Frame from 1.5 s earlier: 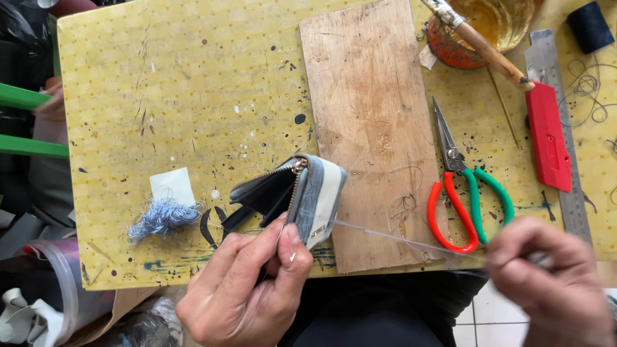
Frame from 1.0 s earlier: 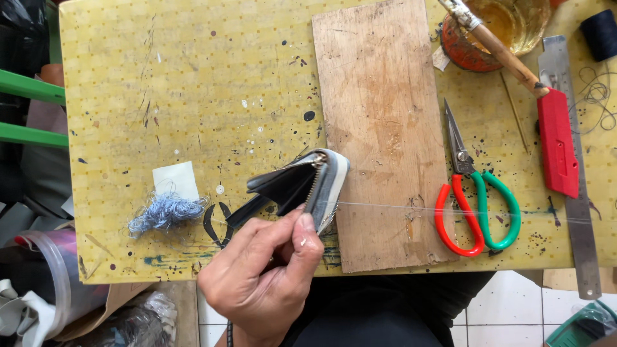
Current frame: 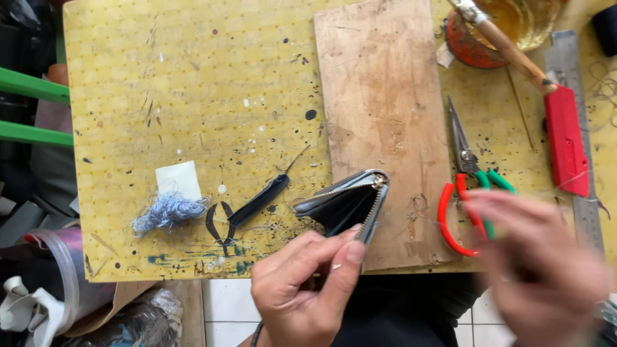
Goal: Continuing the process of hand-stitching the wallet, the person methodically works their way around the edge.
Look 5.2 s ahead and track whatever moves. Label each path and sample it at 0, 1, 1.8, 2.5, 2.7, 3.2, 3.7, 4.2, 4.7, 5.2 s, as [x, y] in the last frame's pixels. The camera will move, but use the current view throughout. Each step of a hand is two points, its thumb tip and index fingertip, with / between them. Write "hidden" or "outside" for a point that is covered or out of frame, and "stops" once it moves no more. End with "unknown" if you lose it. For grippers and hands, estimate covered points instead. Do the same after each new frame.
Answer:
blue and white zip wallet: [353, 205] [346, 212] [340, 220] [353, 218] [352, 218] [355, 217] [363, 218] [361, 217] [388, 219] [382, 216]
wooden-handled stitching awl: hidden [400, 271] [401, 268] [442, 278] [419, 269] [424, 282] [430, 279] [472, 250] [426, 294] [414, 279]
pale sewing thread: [564, 183] [507, 206] [500, 211] [503, 213] [502, 216] [505, 217] [506, 217] [408, 233] [502, 226] [494, 221]
left hand: [357, 251]/[357, 234] [256, 245]/[283, 253] [330, 259]/[327, 246] [331, 250]/[346, 242] [334, 252]/[348, 248] [359, 270]/[358, 255] [339, 260]/[361, 251] [377, 273]/[354, 239] [378, 263]/[377, 240] [377, 260]/[377, 244]
right hand: [490, 228]/[485, 202] [354, 245]/[364, 232] [366, 262]/[363, 257] [385, 278]/[376, 275] [376, 265]/[364, 267] [380, 275]/[368, 274] [392, 269]/[380, 266] [432, 242]/[429, 216] [412, 303]/[415, 266] [402, 282]/[395, 262]

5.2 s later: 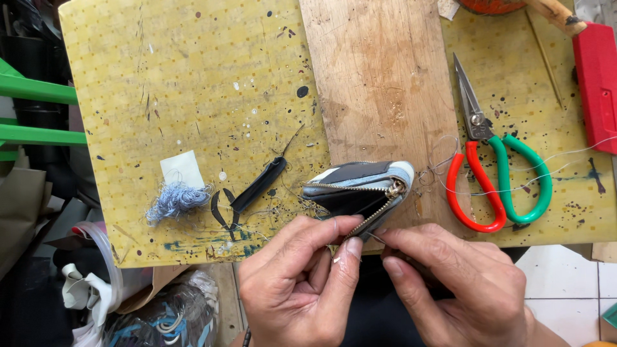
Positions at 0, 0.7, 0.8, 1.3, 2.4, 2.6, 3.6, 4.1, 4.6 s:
blue and white zip wallet: [366, 195] [377, 201] [370, 203] [369, 212] [358, 206] [359, 198] [353, 208] [357, 207] [348, 199]
wooden-handled stitching awl: [405, 260] hidden hidden hidden hidden hidden [443, 274] hidden hidden
pale sewing thread: [492, 193] [490, 190] [485, 191] [470, 192] [477, 189] [477, 191] [496, 189] [490, 190] [348, 300]
left hand: [359, 243]/[359, 226] [387, 262]/[395, 240] [385, 263]/[389, 242] [357, 320]/[362, 309] [368, 279]/[372, 262] [366, 270]/[366, 253] [360, 262]/[354, 230] [364, 262]/[345, 254] [345, 290]/[330, 325]
right hand: [392, 264]/[385, 244] [417, 261]/[407, 258] [407, 259]/[405, 257] [419, 254]/[415, 247] [406, 246]/[412, 246] [424, 243]/[427, 237] [402, 279]/[408, 274] [527, 329]/[507, 298] outside/[612, 237]

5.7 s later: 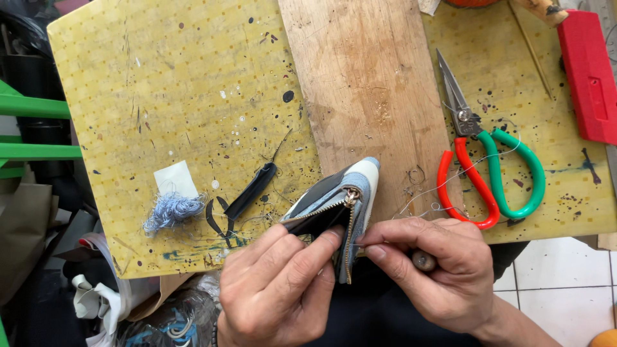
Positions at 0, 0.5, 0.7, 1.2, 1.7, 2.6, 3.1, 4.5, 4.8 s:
blue and white zip wallet: [342, 210] [341, 206] [338, 208] [338, 207] [356, 207] [338, 221] [333, 217] [319, 217] [338, 221]
wooden-handled stitching awl: [418, 258] [416, 251] [426, 234] [389, 265] hidden hidden hidden hidden [467, 264]
pale sewing thread: [453, 176] [455, 177] [469, 171] [451, 181] [450, 176] [399, 179] [415, 172] [450, 172] [449, 178]
left hand: [326, 252]/[337, 239] [344, 262]/[340, 242] [331, 255]/[331, 241] [333, 253]/[331, 236] [359, 266]/[367, 250] [301, 305]/[300, 298] [336, 290]/[356, 271] [342, 290]/[334, 296] [365, 293]/[330, 296]
right hand: [371, 256]/[367, 248] [372, 251]/[368, 240] [427, 252]/[408, 204] [370, 275]/[359, 249] [394, 273]/[377, 264] [401, 251]/[396, 248] [386, 266]/[390, 264] [370, 235]/[365, 232] [422, 239]/[422, 235]

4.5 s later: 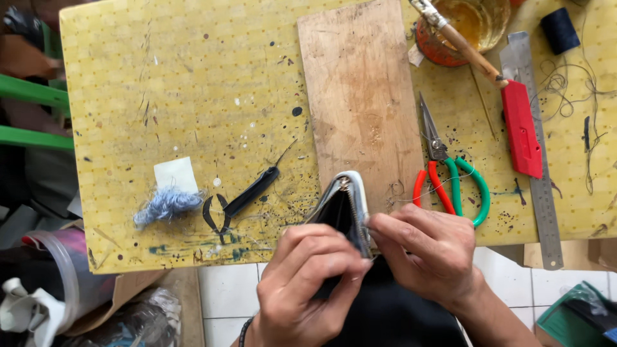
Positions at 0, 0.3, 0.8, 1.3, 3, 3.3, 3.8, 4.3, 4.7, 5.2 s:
blue and white zip wallet: [342, 212] [357, 216] [357, 210] [355, 212] [343, 212] [345, 209] [352, 220] stops
wooden-handled stitching awl: hidden [447, 254] hidden hidden hidden hidden [418, 256] [421, 260] [409, 266] [394, 273]
pale sewing thread: [443, 183] [438, 190] [431, 187] [435, 185] [477, 188] [450, 195] [419, 200] [422, 195] [418, 198] [418, 201]
left hand: [366, 264]/[359, 269] [377, 271]/[351, 272] [381, 266]/[354, 241] [374, 274]/[350, 246] [356, 266]/[310, 298] [352, 277]/[304, 305] [337, 253]/[339, 253] [343, 261]/[351, 260] [363, 272]/[351, 253] [348, 265]/[346, 254]
right hand: [377, 230]/[373, 228] [415, 235]/[415, 233] [396, 242]/[394, 234] [382, 248]/[375, 241] [550, 227]/[534, 217] [372, 243]/[369, 220] [376, 258]/[367, 250] [378, 266]/[373, 258] [377, 258]/[368, 251] [382, 283]/[370, 260]

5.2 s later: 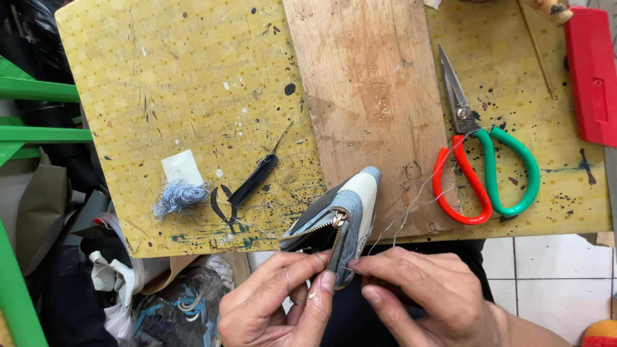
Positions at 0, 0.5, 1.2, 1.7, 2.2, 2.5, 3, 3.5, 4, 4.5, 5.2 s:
blue and white zip wallet: [342, 222] [344, 220] [365, 218] [373, 216] [354, 213] [347, 212] [348, 208] [355, 203] [347, 197] [328, 200] [299, 206]
wooden-handled stitching awl: [386, 285] hidden hidden hidden hidden hidden [455, 271] hidden hidden hidden [384, 230]
pale sewing thread: [419, 198] [419, 196] [423, 173] [398, 158] [411, 193] [411, 180] [425, 192] [424, 174] [427, 181] [429, 179] [434, 177]
left hand: [330, 276]/[327, 264] [348, 275]/[347, 262] [362, 290]/[343, 295] [346, 331]/[357, 317] [347, 280]/[368, 259] [344, 281]/[341, 274] [367, 269]/[353, 250] [363, 264]/[356, 247] [347, 254]/[348, 232] [302, 242]/[297, 230] [329, 258]/[299, 257]
right hand: [370, 297]/[358, 269] [378, 286]/[366, 267] [400, 265]/[403, 263] [413, 263]/[416, 263] [397, 259]/[395, 254] [391, 252]/[395, 254] [410, 260]/[409, 249] [384, 280]/[390, 277] [386, 263]/[372, 240] unknown

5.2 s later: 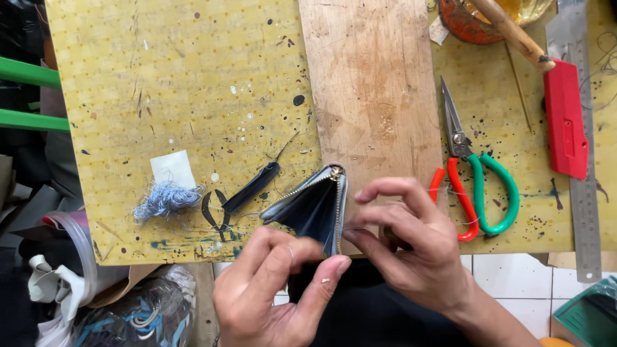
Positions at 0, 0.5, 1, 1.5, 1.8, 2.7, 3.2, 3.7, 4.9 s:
blue and white zip wallet: [314, 210] [306, 219] [319, 234] [346, 219] [338, 221] [337, 210] [341, 208] [343, 210] [347, 205]
wooden-handled stitching awl: [395, 238] [401, 228] [446, 262] [392, 245] [375, 246] [389, 219] [381, 259] [388, 254] [394, 249]
pale sewing thread: [448, 190] [334, 235] [374, 227] [409, 203] [398, 209] [286, 243] [342, 232] [345, 227] [316, 239]
left hand: [346, 263]/[317, 261] [269, 311]/[258, 300] [323, 267]/[320, 253] [317, 255]/[312, 229] [307, 254]/[302, 234] [311, 242]/[315, 224] [317, 249]/[325, 228] [318, 249]/[328, 228] [341, 259]/[347, 233]
right hand: [353, 239]/[354, 221] [360, 231]/[358, 232] [391, 265]/[391, 262] [353, 247]/[349, 242] [338, 246]/[335, 241] [390, 230]/[381, 211] [350, 252]/[350, 241] [360, 252]/[362, 242] [367, 247]/[377, 241]

